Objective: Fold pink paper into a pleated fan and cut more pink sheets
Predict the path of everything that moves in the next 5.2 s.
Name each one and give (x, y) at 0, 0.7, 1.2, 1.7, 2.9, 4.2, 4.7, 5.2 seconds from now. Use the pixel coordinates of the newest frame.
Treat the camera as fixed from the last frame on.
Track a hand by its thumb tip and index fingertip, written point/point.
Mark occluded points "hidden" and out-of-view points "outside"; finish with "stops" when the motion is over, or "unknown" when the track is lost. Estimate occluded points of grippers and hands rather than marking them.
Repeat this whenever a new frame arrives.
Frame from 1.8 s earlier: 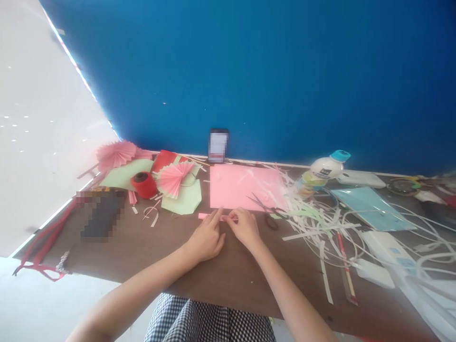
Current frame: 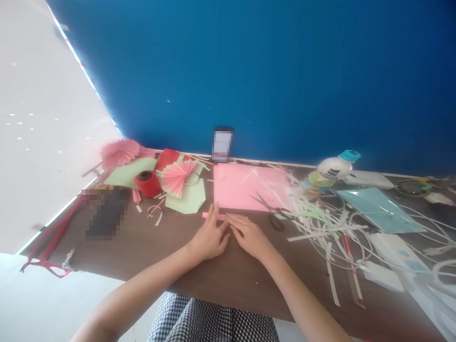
left hand: (226, 234)/(230, 218) (211, 216)/(211, 215) (217, 214)/(217, 207) (212, 206)/(216, 209) (220, 214)/(223, 217) (221, 214)/(228, 219) (214, 204)/(222, 214) (211, 203)/(218, 213)
right hand: (234, 226)/(223, 216) (230, 219)/(230, 221) (232, 218)/(235, 220) (230, 219)/(233, 220) (229, 219)/(225, 214) (229, 222)/(220, 216) (230, 224)/(220, 214) (228, 226)/(217, 214)

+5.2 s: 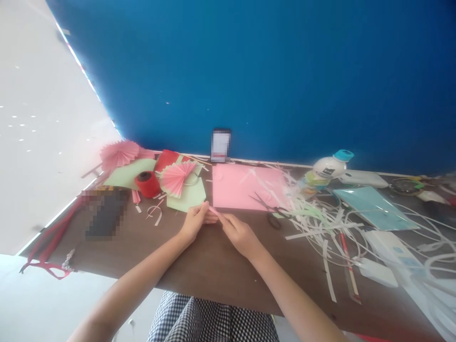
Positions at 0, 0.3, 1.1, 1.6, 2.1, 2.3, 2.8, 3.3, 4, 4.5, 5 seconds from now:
pleated pink paper strip: (222, 217) (222, 215) (218, 214) (216, 209) (215, 209) stops
left hand: (210, 202)/(217, 212) (212, 204)/(215, 209) (218, 209)/(217, 211) (213, 206)/(212, 204) (218, 211)/(220, 210) (217, 211)/(220, 210) (217, 212)/(220, 210) (216, 217)/(218, 212) (219, 212)/(221, 213) (219, 211)/(219, 211) (213, 204)/(217, 209)
right hand: (227, 224)/(216, 212) (229, 223)/(219, 210) (226, 222)/(217, 214) (226, 217)/(226, 211) (228, 216)/(227, 215) (227, 217)/(224, 212) (231, 214)/(227, 211) (233, 220)/(228, 222) (229, 220)/(225, 220) (227, 216)/(224, 215) (221, 216)/(221, 222)

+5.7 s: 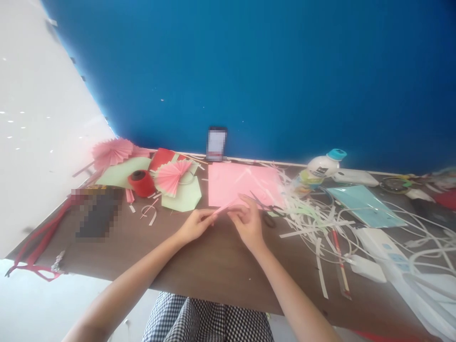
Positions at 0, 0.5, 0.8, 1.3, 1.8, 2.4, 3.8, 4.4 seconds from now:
pleated pink paper strip: (224, 209) (223, 216) (223, 216) (223, 215) (225, 218) (225, 220) (228, 220) (223, 226)
left hand: (217, 215)/(218, 224) (217, 219)/(225, 216) (217, 217)/(223, 219) (219, 218)/(224, 221) (223, 220)/(227, 226) (221, 225)/(225, 227) (225, 228)/(227, 228) (229, 212)/(234, 217)
right hand: (231, 212)/(239, 196) (230, 217)/(228, 218) (228, 214)/(231, 215) (230, 211)/(231, 208) (232, 207)/(228, 212) (236, 206)/(233, 209) (239, 206)/(237, 209) (253, 203)/(245, 203)

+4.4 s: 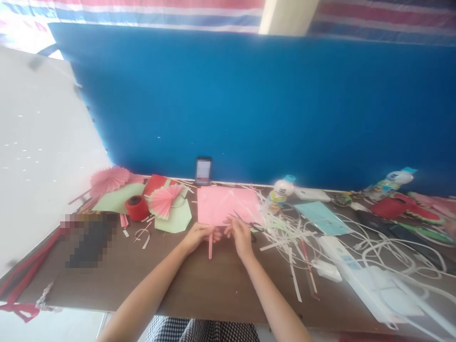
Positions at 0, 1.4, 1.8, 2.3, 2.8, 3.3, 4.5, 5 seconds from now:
pleated pink paper strip: (211, 241) (201, 232) (202, 222) (208, 231) (206, 232) (206, 231) (211, 235) (208, 229)
thin roll of tape: (177, 198) hidden (213, 221) (216, 222) (215, 225) (216, 225) (216, 218) (215, 211)
left hand: (215, 228)/(220, 233) (202, 226)/(208, 228) (202, 214)/(207, 215) (209, 220)/(214, 225) (209, 221)/(213, 224) (209, 221)/(213, 224) (213, 225)/(216, 228) (210, 221)/(215, 223)
right hand: (233, 219)/(228, 220) (194, 199)/(192, 201) (222, 213)/(221, 216) (224, 213)/(224, 219) (223, 214)/(223, 223) (222, 216)/(223, 223) (222, 216)/(221, 214) (221, 219)/(225, 207)

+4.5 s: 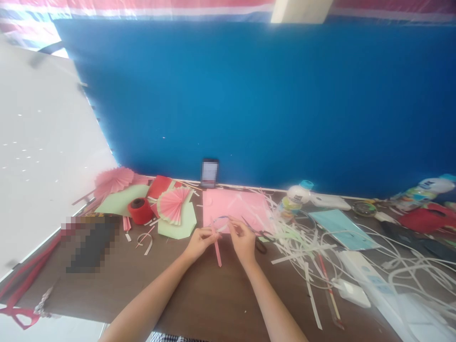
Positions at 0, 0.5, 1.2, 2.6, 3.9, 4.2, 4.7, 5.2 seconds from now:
pleated pink paper strip: (217, 245) (214, 237) (218, 246) (210, 228) (212, 222) (215, 220) (213, 227) (209, 223)
thin roll of tape: (222, 226) (222, 218) (228, 226) (225, 228) (232, 230) (247, 221) (223, 250) (218, 247)
left hand: (219, 234)/(223, 238) (216, 229)/(221, 232) (225, 241)/(227, 243) (210, 223)/(212, 224) (199, 213)/(202, 217) (197, 212)/(197, 211) (206, 220)/(208, 217) (202, 216)/(208, 217)
right hand: (230, 224)/(228, 222) (228, 228)/(233, 215) (225, 224)/(226, 219) (218, 230)/(227, 220) (233, 221)/(241, 216) (238, 223)/(237, 222) (206, 223)/(207, 228) (206, 219)/(209, 225)

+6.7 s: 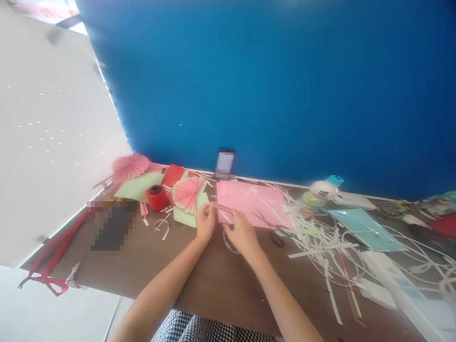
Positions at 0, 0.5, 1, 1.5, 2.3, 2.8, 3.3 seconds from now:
pleated pink paper strip: (228, 210) (226, 211) (230, 210) (231, 209) (230, 209) (231, 212) (234, 219)
left hand: (214, 205)/(216, 205) (208, 199)/(209, 201) (211, 200)/(211, 202) (211, 200)/(212, 201) (211, 199)/(212, 202) (210, 199)/(223, 202) (231, 214)/(232, 208)
right hand: (226, 223)/(226, 212) (240, 222)/(232, 221) (256, 224)/(240, 215) (255, 221)/(240, 214) (255, 220)/(239, 211) (246, 225)/(235, 217) (245, 227)/(233, 221)

